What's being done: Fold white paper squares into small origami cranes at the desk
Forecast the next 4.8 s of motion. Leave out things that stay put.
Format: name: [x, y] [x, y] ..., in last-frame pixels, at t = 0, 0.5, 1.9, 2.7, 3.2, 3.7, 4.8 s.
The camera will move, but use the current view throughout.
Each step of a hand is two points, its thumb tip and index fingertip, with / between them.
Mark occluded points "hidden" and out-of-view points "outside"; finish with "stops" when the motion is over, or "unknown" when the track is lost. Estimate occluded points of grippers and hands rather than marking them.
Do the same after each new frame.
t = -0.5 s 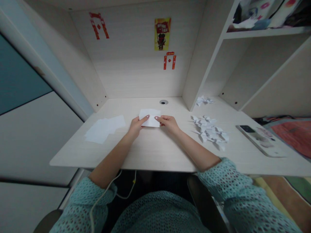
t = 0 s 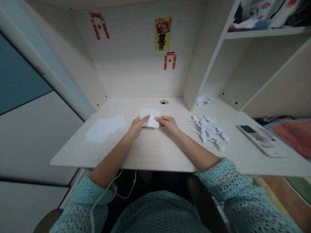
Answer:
left hand: [149, 116]/[150, 116] [149, 117]/[139, 104] [155, 120]/[154, 117] [151, 118]/[151, 114] [150, 117]/[150, 114] [150, 118]/[150, 115] [153, 120]/[153, 119]
right hand: [156, 118]/[157, 122] [155, 119]/[156, 124] [155, 119]/[157, 123] [152, 125]/[152, 113] [150, 127]/[150, 116] [150, 127]/[149, 116] [156, 119]/[156, 115]

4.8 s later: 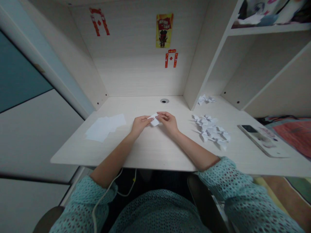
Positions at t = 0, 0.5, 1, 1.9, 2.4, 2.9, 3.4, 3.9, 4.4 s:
left hand: [154, 119]/[153, 118] [154, 120]/[154, 119] [156, 122]/[154, 123] [155, 120]/[154, 122] [157, 121]/[156, 124] [155, 119]/[156, 122] [152, 116]/[153, 119] [155, 119]/[155, 122] [156, 120]/[156, 122]
right hand: [157, 117]/[157, 114] [156, 118]/[156, 118] [157, 116]/[156, 119] [157, 118]/[157, 118] [156, 117]/[156, 117] [157, 116]/[156, 117] [155, 118]/[155, 120] stops

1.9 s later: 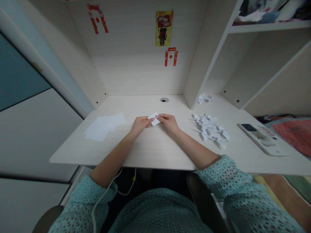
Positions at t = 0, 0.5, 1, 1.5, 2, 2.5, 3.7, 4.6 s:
right hand: [156, 117]/[156, 117] [156, 116]/[155, 116] [156, 115]/[156, 116] [155, 117]/[155, 119] [155, 116]/[156, 120] [155, 117]/[156, 120] [159, 114]/[159, 116] [163, 111]/[162, 113]

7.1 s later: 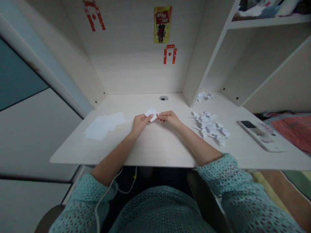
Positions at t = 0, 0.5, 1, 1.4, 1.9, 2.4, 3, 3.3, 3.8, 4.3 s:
right hand: [156, 115]/[156, 120] [158, 112]/[159, 119] [154, 118]/[155, 120] [155, 117]/[157, 120] [156, 115]/[157, 110] [153, 120]/[156, 117] [154, 118]/[156, 113] [154, 120]/[153, 112] [156, 122]/[154, 112] [156, 122]/[155, 112]

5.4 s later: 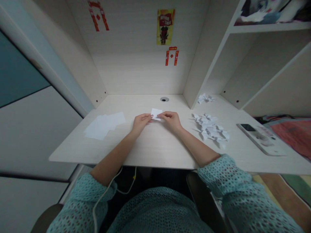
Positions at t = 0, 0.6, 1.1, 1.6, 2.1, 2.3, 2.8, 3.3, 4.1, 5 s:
left hand: [153, 116]/[153, 116] [155, 116]/[151, 107] [152, 114]/[151, 110] [150, 113]/[150, 109] [152, 114]/[151, 110] [152, 114]/[151, 110] [154, 115]/[151, 108] [154, 114]/[151, 109] [154, 115]/[149, 107] [156, 117]/[157, 120]
right hand: [159, 116]/[158, 116] [159, 113]/[158, 114] [157, 114]/[157, 112] [157, 115]/[156, 112] [159, 113]/[158, 112] [159, 113]/[159, 112] [158, 114]/[158, 112] [158, 114]/[158, 112] [161, 112]/[167, 112] [157, 117]/[158, 113]

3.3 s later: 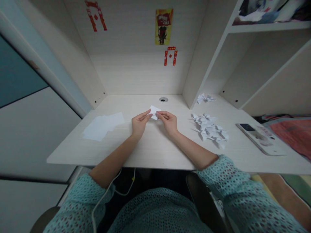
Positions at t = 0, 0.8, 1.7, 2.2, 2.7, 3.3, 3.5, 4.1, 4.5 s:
white origami paper square: [155, 113] [156, 113] [155, 113] [155, 113] [154, 113] [156, 118] [155, 120] [153, 117] [155, 114]
left hand: [152, 115]/[150, 110] [153, 116]/[147, 107] [155, 118]/[155, 120] [155, 117]/[155, 120] [153, 116]/[155, 120] [152, 116]/[153, 115] [154, 117]/[153, 117] [150, 115]/[146, 107] [153, 119]/[152, 111]
right hand: [157, 115]/[157, 113] [159, 113]/[166, 113] [156, 118]/[156, 114] [157, 116]/[156, 116] [157, 115]/[156, 115] [159, 114]/[156, 112] [157, 116]/[155, 110] [154, 123]/[152, 114] [156, 121]/[155, 113]

